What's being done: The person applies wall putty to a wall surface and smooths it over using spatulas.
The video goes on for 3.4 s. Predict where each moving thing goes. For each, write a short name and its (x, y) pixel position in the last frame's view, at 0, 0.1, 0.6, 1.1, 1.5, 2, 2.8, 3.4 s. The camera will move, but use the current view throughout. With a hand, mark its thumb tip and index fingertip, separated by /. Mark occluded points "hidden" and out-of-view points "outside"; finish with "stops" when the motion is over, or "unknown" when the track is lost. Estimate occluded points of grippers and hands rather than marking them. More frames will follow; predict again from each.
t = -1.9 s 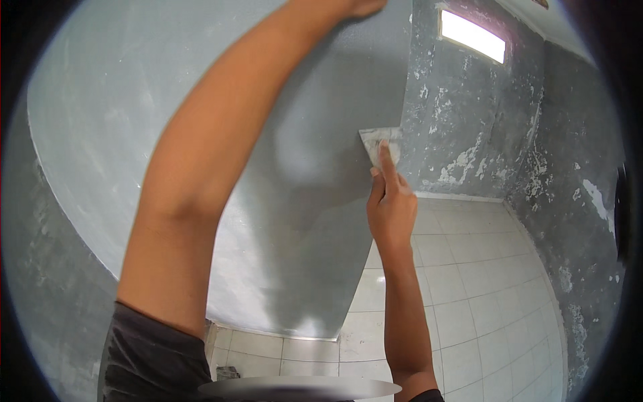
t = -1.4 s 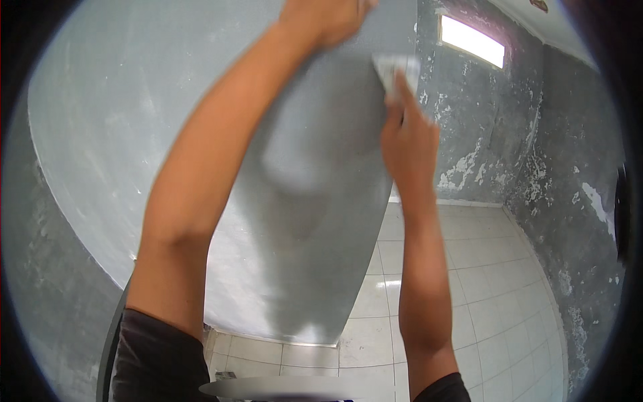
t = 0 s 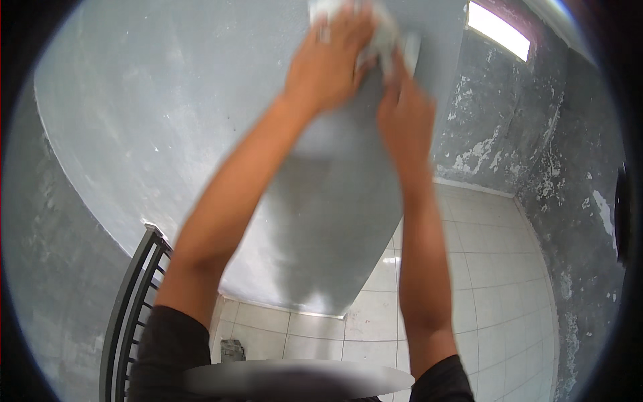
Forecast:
metal putty knife with wooden handle: (402, 64) (399, 10) (366, 197) (371, 138) (338, 310) (308, 307) (281, 284) (282, 289)
folded sandpaper sheet: (354, 25) (351, 57) (337, 186) (313, 116) (286, 313) (296, 316) (304, 286) (318, 286)
left hand: (372, 67)/(375, 28) (378, 1)/outside (334, 205)/(345, 173) (332, 148)/(329, 112) (288, 319)/(286, 319) (297, 314)/(296, 302) (280, 286)/(288, 290) (283, 289)/(288, 294)
right hand: (393, 86)/(399, 57) (404, 23)/(406, 3) (356, 204)/(364, 181) (359, 158)/(365, 130) (333, 318)/(339, 305) (308, 315)/(324, 299) (320, 304)/(302, 306) (316, 289)/(313, 281)

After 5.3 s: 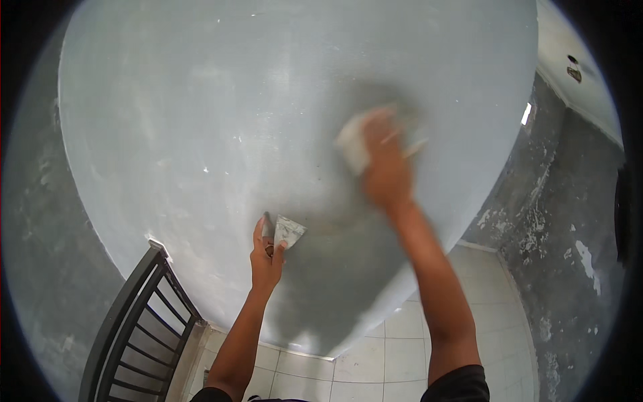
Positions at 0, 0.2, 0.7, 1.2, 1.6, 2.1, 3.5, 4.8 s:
metal putty knife with wooden handle: (284, 238) (288, 222) (287, 221) (287, 197) (291, 191) (279, 192) (272, 197) (293, 195)
folded sandpaper sheet: (378, 139) (434, 106) (393, 89) (435, 36) (343, 60) (374, 37) (286, 79) (272, 3)
left hand: (287, 241)/(276, 222) (284, 233)/(278, 208) (290, 232)/(283, 206) (289, 212)/(286, 184) (292, 205)/(291, 177) (285, 203)/(282, 176) (283, 206)/(279, 180) (298, 208)/(294, 179)
right hand: (410, 143)/(409, 113) (429, 127)/(424, 97) (407, 101)/(393, 73) (431, 55)/(420, 27) (379, 53)/(363, 26) (410, 38)/(399, 11) (321, 61)/(299, 43) (267, 32)/(258, 12)

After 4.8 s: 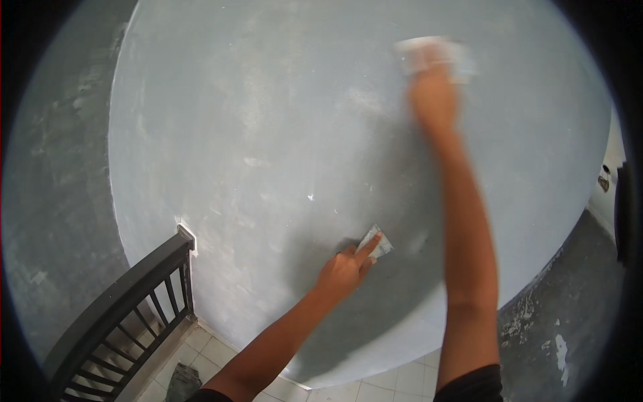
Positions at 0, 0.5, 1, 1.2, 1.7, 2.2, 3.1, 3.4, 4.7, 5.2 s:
metal putty knife with wooden handle: (372, 247) (375, 249) (372, 252) (355, 249) (276, 211) (255, 194) (225, 199) (226, 198) (219, 172) (232, 81)
folded sandpaper sheet: (434, 59) (421, 48) (426, 37) (287, 163) (388, 102) (498, 55) (234, 152) (356, 7) (321, 6) (322, 7)
left hand: (372, 261)/(378, 233) (372, 263)/(377, 236) (369, 265)/(372, 238) (357, 264)/(360, 237) (285, 221)/(273, 199) (259, 205)/(249, 183) (229, 209)/(223, 188) (229, 210)/(225, 187) (223, 182)/(220, 162) (238, 83)/(233, 70)
right hand: (414, 83)/(416, 58) (397, 72)/(394, 44) (394, 56)/(394, 31) (304, 160)/(284, 142) unknown

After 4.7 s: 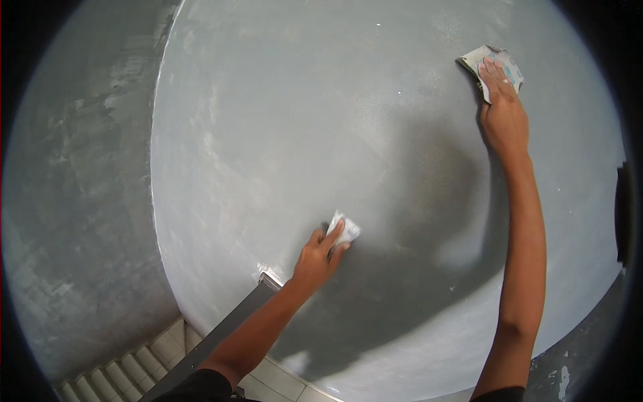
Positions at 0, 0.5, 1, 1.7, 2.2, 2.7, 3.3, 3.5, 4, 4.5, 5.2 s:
metal putty knife with wooden handle: (340, 233) (381, 132) (369, 141) (342, 224) (342, 225) (315, 255) (259, 253) (264, 263) (250, 273) (278, 274) (309, 214)
folded sandpaper sheet: (492, 72) (490, 71) (492, 65) (479, 12) (500, 39) (473, 73) (474, 126) (327, 252) (317, 281) (363, 273) (535, 248)
left hand: (345, 245)/(342, 222) (392, 140)/(379, 115) (376, 156)/(369, 127) (349, 238)/(345, 213) (347, 237)/(340, 213) (323, 263)/(314, 242) (263, 263)/(255, 251) (267, 270)/(259, 258) (254, 282)/(245, 269) (282, 281)/(272, 263) (320, 222)/(307, 202)
right hand: (493, 93)/(485, 65) (488, 87)/(482, 58) (494, 82)/(484, 53) (450, 21)/(450, 5) (474, 55)/(470, 30) (457, 100)/(451, 71) (444, 151)/(449, 122) (338, 247)/(330, 223) (328, 283)/(319, 264) (373, 278)/(367, 258) (529, 255)/(543, 237)

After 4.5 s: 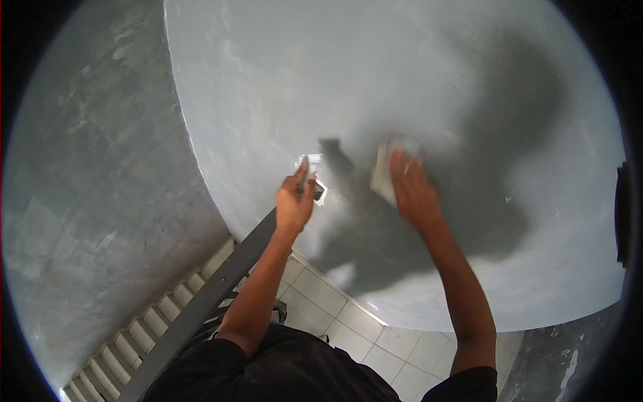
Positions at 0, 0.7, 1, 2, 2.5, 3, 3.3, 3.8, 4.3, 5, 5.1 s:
metal putty knife with wooden handle: (307, 171) (336, 105) (364, 154) (374, 187) (388, 207) (327, 222) (305, 230) (321, 262) (347, 265) (446, 222) (443, 221)
folded sandpaper sheet: (397, 169) (581, 182) (579, 184) (576, 196) (577, 176) (383, 200) (502, 143) (395, 212) (415, 242) (589, 252) (590, 252)
left hand: (311, 177)/(301, 160) (349, 114)/(333, 94) (368, 160)/(360, 136) (376, 193)/(371, 170) (387, 217)/(390, 195) (336, 230)/(329, 211) (314, 238)/(301, 221) (328, 271)/(319, 253) (353, 274)/(345, 257) (448, 231)/(452, 212) (447, 231)/(450, 210)
right hand: (408, 177)/(401, 153) (574, 187)/(589, 171) (572, 184)/(586, 171) (572, 183)/(582, 176) (567, 173)/(584, 162) (393, 204)/(387, 183) (485, 165)/(486, 134) (396, 221)/(391, 202) (421, 245)/(416, 228) (578, 250)/(591, 244) (578, 250)/(592, 244)

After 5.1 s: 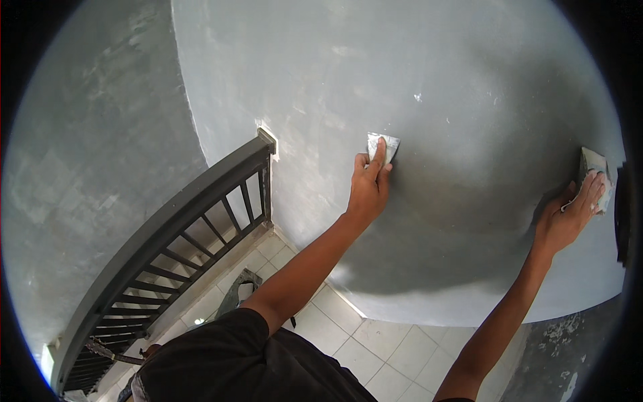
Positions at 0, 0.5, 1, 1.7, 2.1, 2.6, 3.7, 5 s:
metal putty knife with wooden handle: (380, 154) (385, 165) (385, 153) (375, 152) (387, 157) (384, 156) (302, 59) (336, 135)
folded sandpaper sheet: (593, 181) (589, 180) (587, 183) (584, 176) (584, 179) (584, 181) (333, 130) (450, 258)
left hand: (388, 168)/(384, 140) (387, 171)/(383, 144) (389, 167)/(388, 140) (383, 163)/(381, 136) (388, 163)/(387, 135) (384, 170)/(386, 143) (301, 71)/(307, 52) (322, 137)/(344, 130)
right hand: (576, 182)/(592, 166) (571, 182)/(592, 166) (566, 174)/(591, 166) (562, 175)/(586, 156) (560, 178)/(586, 161) (562, 174)/(586, 158) (338, 148)/(351, 124) (444, 244)/(454, 261)

